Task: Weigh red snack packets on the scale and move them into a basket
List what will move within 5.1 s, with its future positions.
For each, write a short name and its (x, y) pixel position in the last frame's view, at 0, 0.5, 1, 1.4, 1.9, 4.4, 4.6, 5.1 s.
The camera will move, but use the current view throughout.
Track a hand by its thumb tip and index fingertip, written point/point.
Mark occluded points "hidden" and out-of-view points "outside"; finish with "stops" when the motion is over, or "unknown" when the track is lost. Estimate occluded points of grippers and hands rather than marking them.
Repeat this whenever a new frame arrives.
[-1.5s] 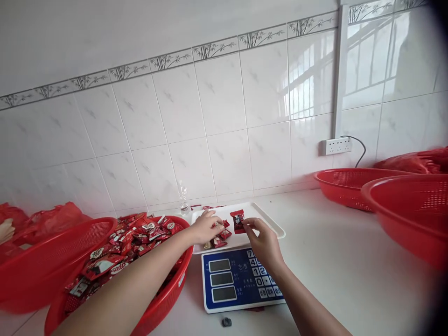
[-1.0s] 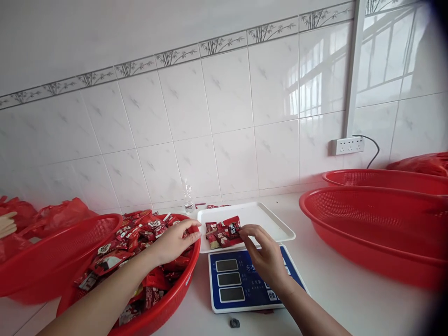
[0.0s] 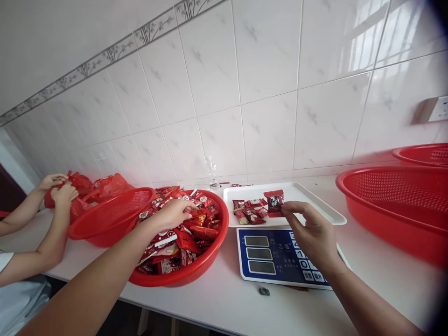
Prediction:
red and black snack packet: (274, 203) (281, 197) (282, 197) (284, 194) (277, 199) (193, 187) stops
left hand: (191, 215)/(198, 209) (199, 206)/(205, 198) (207, 225)/(205, 224) (222, 204)/(220, 203) (252, 199)/(250, 195) (201, 191)/(203, 198) stops
right hand: (284, 210)/(282, 210) (292, 203)/(288, 203) (293, 203)/(290, 203) (296, 202)/(290, 203) (289, 207)/(285, 207) (373, 190)/(382, 181) (306, 193)/(303, 181) (244, 204)/(242, 204)

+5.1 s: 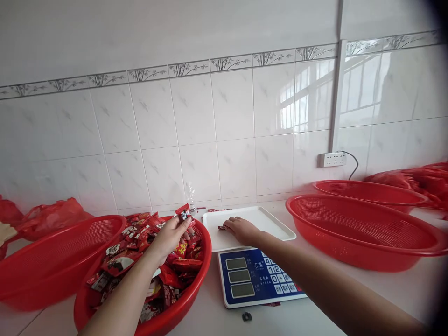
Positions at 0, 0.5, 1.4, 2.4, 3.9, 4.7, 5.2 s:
red and black snack packet: (183, 214) (184, 214) (205, 235) (238, 229) (246, 227) hidden hidden
small dark red snack packet: (223, 227) (304, 198) hidden hidden hidden hidden hidden
handful of red snack packets: hidden hidden hidden (188, 254) (227, 221) (223, 220) (220, 220)
left hand: (193, 218)/(192, 226) (194, 219)/(192, 228) (204, 240)/(202, 243) (188, 260)/(185, 262) (227, 221)/(225, 211) (237, 220)/(233, 218) (232, 211)/(227, 210)
right hand: (225, 228)/(222, 229) (309, 201)/(307, 204) (210, 232)/(204, 224) (252, 227)/(246, 225) (258, 221)/(253, 220) stops

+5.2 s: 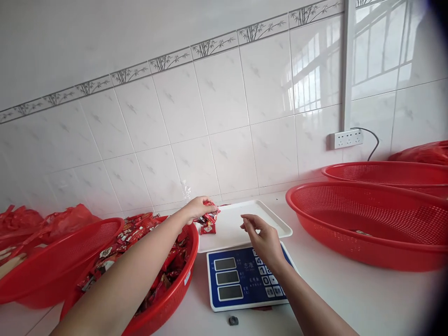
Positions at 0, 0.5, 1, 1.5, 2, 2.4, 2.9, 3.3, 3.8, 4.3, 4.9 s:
handful of red snack packets: (208, 219) (210, 233) (137, 200) (141, 219) hidden hidden hidden hidden hidden hidden hidden
bunch of red snack packets: hidden hidden hidden hidden hidden hidden hidden (201, 216) (210, 230) stops
left hand: (219, 209)/(216, 208) (222, 233)/(218, 224) (144, 201)/(138, 194) (138, 218)/(139, 218) (184, 259)/(189, 254) (180, 253)/(191, 240) (185, 256)/(189, 257) (208, 219)/(207, 217) (194, 227)/(191, 228) (183, 251)/(184, 229) (200, 219)/(202, 204)

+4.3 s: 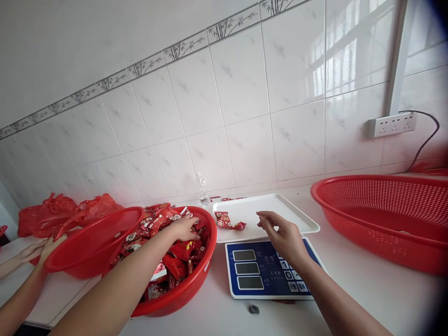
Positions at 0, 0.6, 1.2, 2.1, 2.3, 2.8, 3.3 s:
bunch of red snack packets: (227, 221) (227, 221) (227, 221) (227, 221) (227, 221) (227, 221) (255, 220)
red and white snack packet: hidden (215, 205) (217, 207) (221, 210) (221, 213) (236, 214) hidden
left hand: (201, 239)/(201, 219) (219, 210)/(220, 196) (222, 205)/(224, 190) (224, 201)/(224, 198) (223, 209)/(222, 196) (238, 213)/(238, 203) (262, 224)/(259, 216)
right hand: (261, 217)/(256, 216) (262, 216)/(256, 215) (242, 240)/(235, 225) (250, 232)/(246, 230) (250, 230)/(245, 227) (249, 231)/(244, 230) (265, 216)/(259, 213)

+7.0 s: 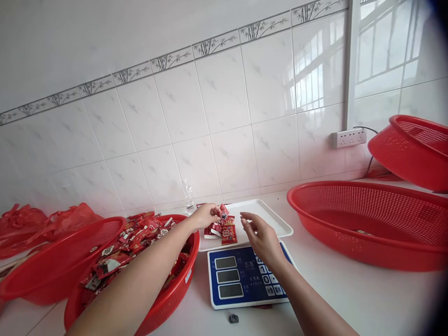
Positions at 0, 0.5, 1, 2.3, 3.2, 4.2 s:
bunch of red snack packets: (218, 227) (226, 222) (228, 225) (230, 220) stops
red and gold snack packet: (228, 233) (231, 232) (241, 228) (246, 212) stops
left hand: (220, 218)/(221, 215) (224, 223)/(221, 223) (222, 220)/(225, 212) (208, 212)/(213, 206) (206, 214)/(204, 213) (182, 246)/(184, 242)
right hand: (243, 219)/(239, 216) (234, 232)/(229, 226) (240, 230)/(244, 237) (250, 221)/(242, 220) (253, 217)/(244, 215) (250, 221)/(243, 219)

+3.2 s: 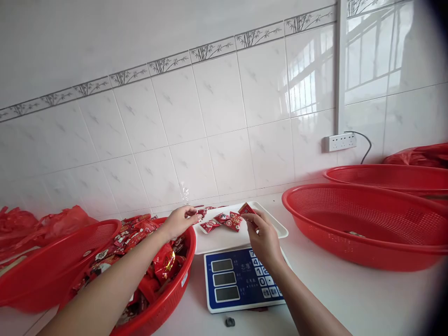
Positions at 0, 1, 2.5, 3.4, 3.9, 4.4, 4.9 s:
bunch of red snack packets: (229, 221) (229, 221) (229, 221) (271, 191) hidden hidden hidden
red snack packet with white lettering: hidden hidden (185, 216) (160, 206) (147, 200) (136, 199) (129, 197)
left hand: (203, 217)/(201, 216) (178, 249)/(180, 245) (182, 207)/(189, 210) (156, 200)/(159, 205) (141, 196)/(144, 199) (131, 198)/(139, 196) (124, 196)/(134, 193)
right hand: (249, 220)/(241, 218) (246, 223)/(239, 221) (201, 234)/(205, 207) (261, 195)/(265, 196) (273, 200)/(274, 197) (202, 224)/(202, 223) (152, 250)/(146, 251)

